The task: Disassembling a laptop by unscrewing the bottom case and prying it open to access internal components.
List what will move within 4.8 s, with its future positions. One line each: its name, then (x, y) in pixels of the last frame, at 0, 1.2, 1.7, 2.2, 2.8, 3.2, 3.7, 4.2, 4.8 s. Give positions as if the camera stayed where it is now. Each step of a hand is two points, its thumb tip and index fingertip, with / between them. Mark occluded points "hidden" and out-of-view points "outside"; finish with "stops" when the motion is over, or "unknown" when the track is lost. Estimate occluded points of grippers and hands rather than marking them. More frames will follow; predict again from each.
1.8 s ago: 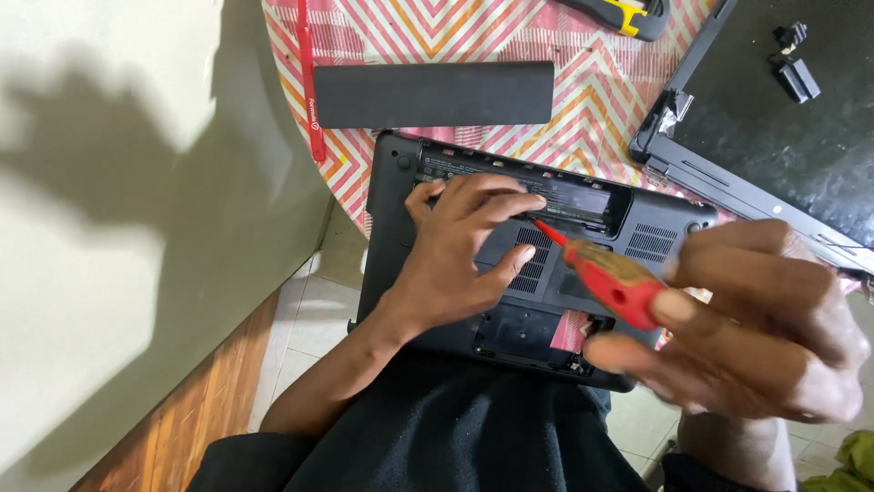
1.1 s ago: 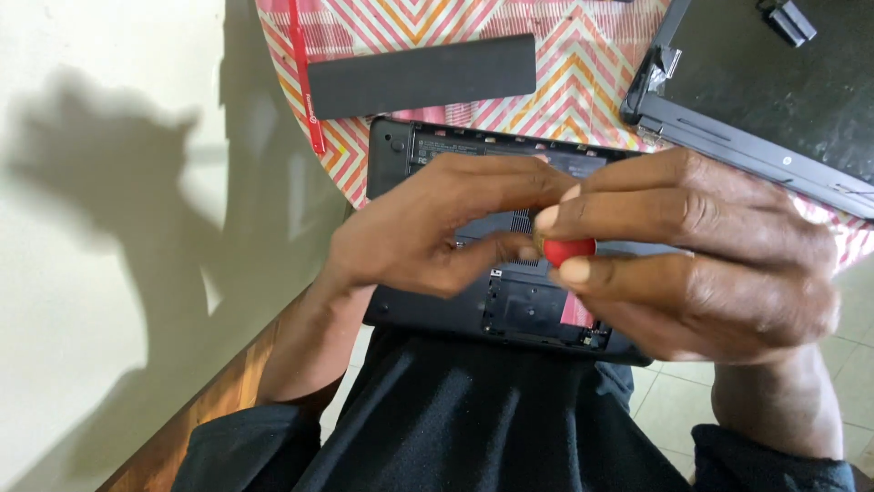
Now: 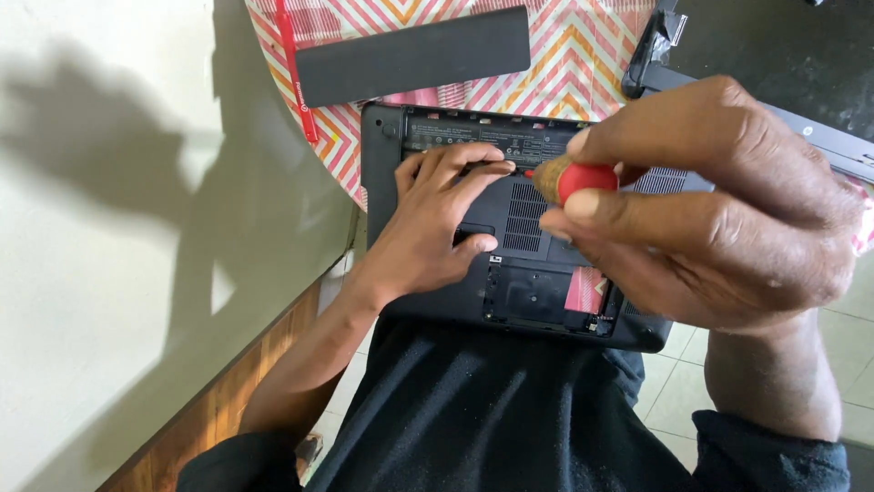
red screwdriver with brown grip: (567, 179) (698, 188) (726, 277) (729, 279) (728, 302) (541, 208) (550, 199) (561, 210) (704, 256)
black laptop base: (526, 230) (536, 226) (542, 230) (542, 233) (541, 233) (538, 227) (537, 222) (543, 221) (545, 228)
left hand: (484, 242)/(509, 177) (520, 267)/(481, 233) (521, 283)/(504, 197) (517, 280)/(513, 186) (472, 222)/(507, 184) (465, 222)/(501, 179) (519, 245)/(502, 177) (528, 263)/(515, 170) (532, 273)/(519, 192)
right hand: (541, 213)/(574, 206) (704, 134)/(692, 188) (537, 272)/(544, 166) (538, 272)/(540, 170) (542, 268)/(537, 169) (527, 250)/(516, 161) (548, 247)/(522, 155) (564, 246)/(525, 164) (556, 253)/(535, 179)

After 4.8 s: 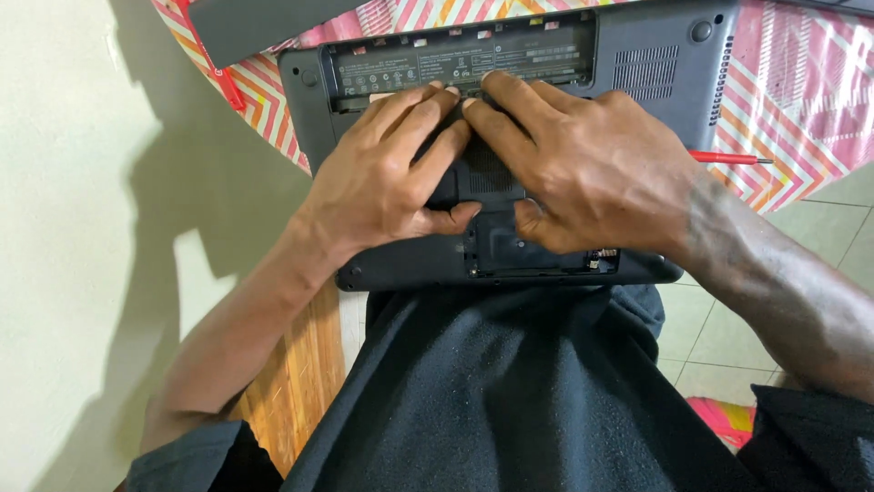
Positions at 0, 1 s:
red screwdriver with brown grip: (699, 156) (562, 10)
left hand: (487, 213)/(464, 119) (482, 192)/(457, 87)
right hand: (521, 185)/(479, 98) (578, 24)/outside

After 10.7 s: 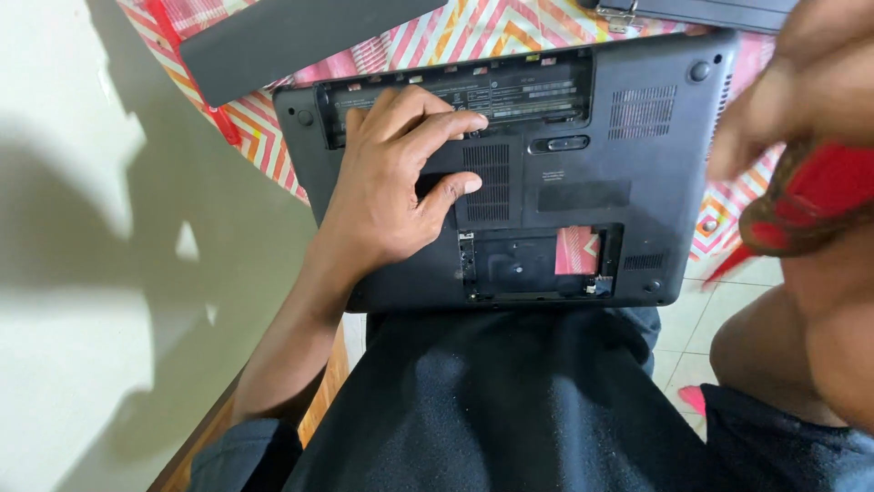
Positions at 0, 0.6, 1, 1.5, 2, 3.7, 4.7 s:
red screwdriver with brown grip: (806, 205) (679, 202) (625, 201) (576, 200) hidden (669, 186) (582, 150)
black laptop base: (498, 184) (504, 177) (499, 176) (500, 178) (500, 180) (482, 192) (488, 185)
left hand: (481, 174)/(481, 126) (484, 168)/(487, 117) (487, 166)/(484, 117) (487, 175)/(481, 120) (484, 180)/(481, 124) (424, 233)/(388, 158) (492, 172)/(475, 130)
right hand: (812, 150)/(740, 163) (521, 226)/(524, 128) (518, 225)/(522, 126) (517, 225)/(520, 127) (512, 226)/(518, 130) (697, 223)/(695, 224) (596, 175)/(673, 154)

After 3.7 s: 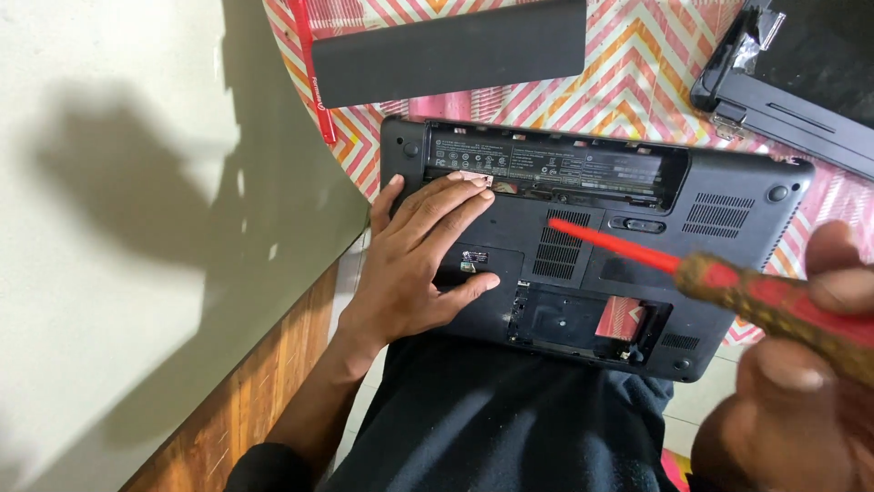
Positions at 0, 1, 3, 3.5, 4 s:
red screwdriver with brown grip: (751, 292) (727, 263) (618, 301) (627, 306) (634, 309)
black laptop base: (567, 250) (574, 245) (573, 280) stops
left hand: (499, 272)/(490, 199) (582, 235)/(577, 194) (611, 354)/(676, 252) (620, 293)/(671, 244) (646, 317)/(689, 274)
right hand: (776, 334)/(767, 331) (728, 284)/(832, 299) unknown

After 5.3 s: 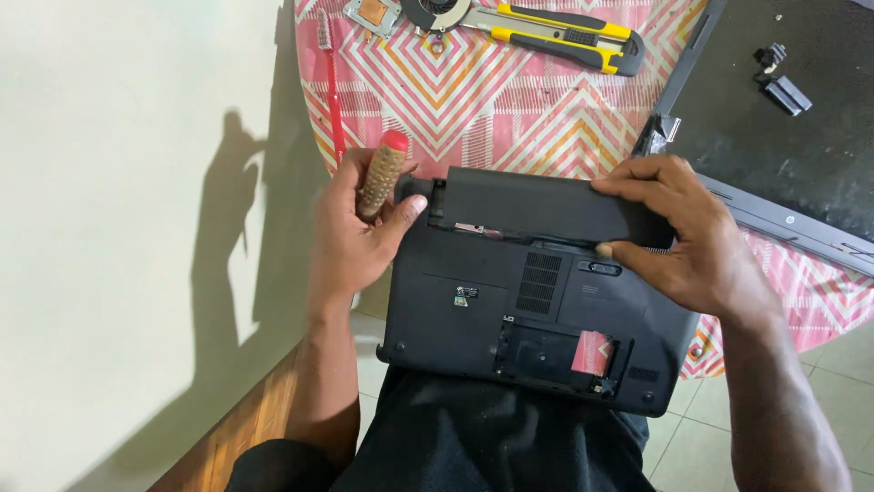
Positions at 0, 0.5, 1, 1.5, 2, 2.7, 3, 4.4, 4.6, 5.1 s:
red screwdriver with brown grip: (381, 179) (430, 195) (431, 196) (427, 199) (419, 200) (423, 207) (424, 208) (444, 208) (440, 224) (439, 209)
black laptop battery: (557, 209) (545, 220) (540, 215) (543, 216) (542, 215) (544, 215) (551, 216) stops
black laptop base: (544, 290) (554, 288) (557, 282) (559, 283) (561, 281) (566, 278) (568, 277) (579, 272) (574, 273) (571, 273)
left hand: (421, 196)/(400, 171) (456, 234)/(433, 192) (460, 235)/(435, 196) (454, 226)/(427, 201) (453, 228)/(447, 187) (457, 232)/(447, 186) (465, 235)/(444, 192) (474, 216)/(447, 199) (450, 210)/(444, 212) (477, 228)/(469, 185)
right hand: (599, 248)/(595, 184) (586, 259)/(579, 197) (577, 256)/(577, 208) (602, 258)/(585, 204) (622, 263)/(618, 204) (612, 267)/(615, 217) (616, 266)/(630, 197) (627, 253)/(635, 225) (621, 260)/(630, 224) (618, 247)/(626, 216)

